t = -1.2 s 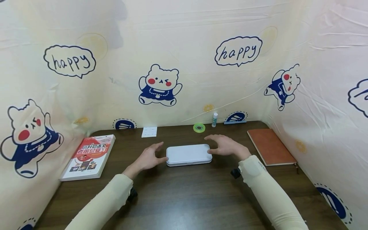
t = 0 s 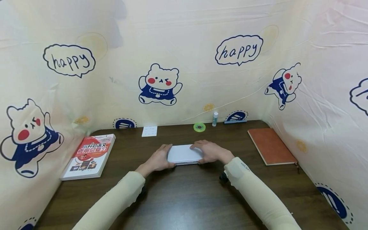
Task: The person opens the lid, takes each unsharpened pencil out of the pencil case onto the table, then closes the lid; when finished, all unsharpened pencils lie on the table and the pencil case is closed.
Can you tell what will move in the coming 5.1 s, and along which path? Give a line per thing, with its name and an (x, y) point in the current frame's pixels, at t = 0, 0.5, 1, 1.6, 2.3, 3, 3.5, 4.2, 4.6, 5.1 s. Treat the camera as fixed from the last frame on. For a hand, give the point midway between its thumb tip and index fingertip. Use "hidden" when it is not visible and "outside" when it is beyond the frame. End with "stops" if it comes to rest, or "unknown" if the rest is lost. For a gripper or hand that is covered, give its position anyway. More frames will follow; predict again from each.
white hinged pencil case: (189, 155) (190, 155) (189, 155) (189, 154) (188, 151) (187, 148) (184, 148) stops
red striped pencil: hidden hidden hidden hidden hidden hidden hidden (181, 152) (186, 151) (207, 144)
left hand: (168, 154) (168, 155) (168, 155) (167, 154) (164, 155) (164, 151) (161, 150) stops

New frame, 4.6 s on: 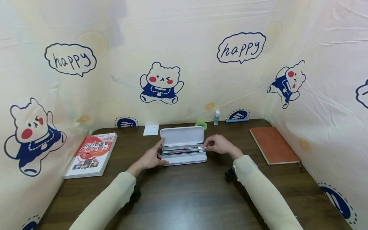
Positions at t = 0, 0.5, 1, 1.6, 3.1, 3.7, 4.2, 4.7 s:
red striped pencil: (187, 150) (208, 144) (222, 145) (223, 149) stops
right hand: (199, 148) (219, 143) (232, 144) (232, 147) (194, 151) (192, 152) (192, 153) (199, 148)

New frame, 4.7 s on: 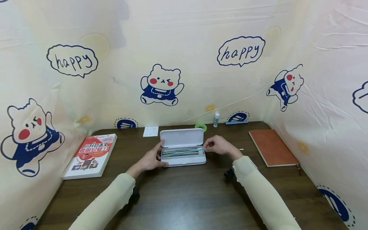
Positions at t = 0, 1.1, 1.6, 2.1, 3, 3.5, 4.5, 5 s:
turquoise striped pencil: (187, 149) (223, 151) stops
dark striped pencil: hidden hidden hidden hidden hidden (181, 151) (184, 150) (201, 148)
right hand: (199, 150) (232, 150) (232, 151) (226, 146) (195, 151) (192, 154) (195, 151) (212, 147)

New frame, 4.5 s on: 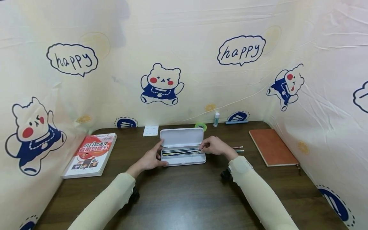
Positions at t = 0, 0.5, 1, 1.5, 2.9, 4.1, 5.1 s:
dark striped pencil: (184, 149) (201, 147) (219, 148) (223, 154) stops
yellow striped pencil: hidden hidden hidden hidden hidden (181, 152) (199, 148)
right hand: (195, 151) (212, 146) (229, 149) (233, 153) (202, 148) (192, 154) (209, 147)

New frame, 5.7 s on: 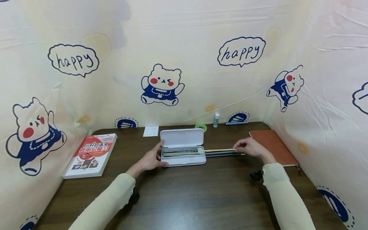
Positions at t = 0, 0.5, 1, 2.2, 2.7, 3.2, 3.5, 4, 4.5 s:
yellow striped pencil: (219, 150) (225, 156) stops
blue striped pencil: hidden hidden hidden hidden hidden (181, 153) (181, 153) (183, 152) (196, 151)
right hand: (229, 149) (235, 155) (236, 157) (199, 148) (193, 154) (193, 155) (192, 155) (194, 153) (206, 150)

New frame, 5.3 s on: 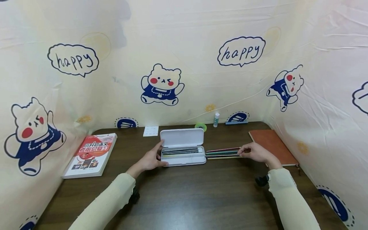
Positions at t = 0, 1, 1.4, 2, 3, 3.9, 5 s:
yellow striped pencil: (180, 153) (180, 153) (180, 153) (180, 153) (181, 154) (187, 152) (222, 155)
right hand: (234, 155) (235, 156) (228, 152) (201, 150) (191, 156) (198, 151) (234, 156)

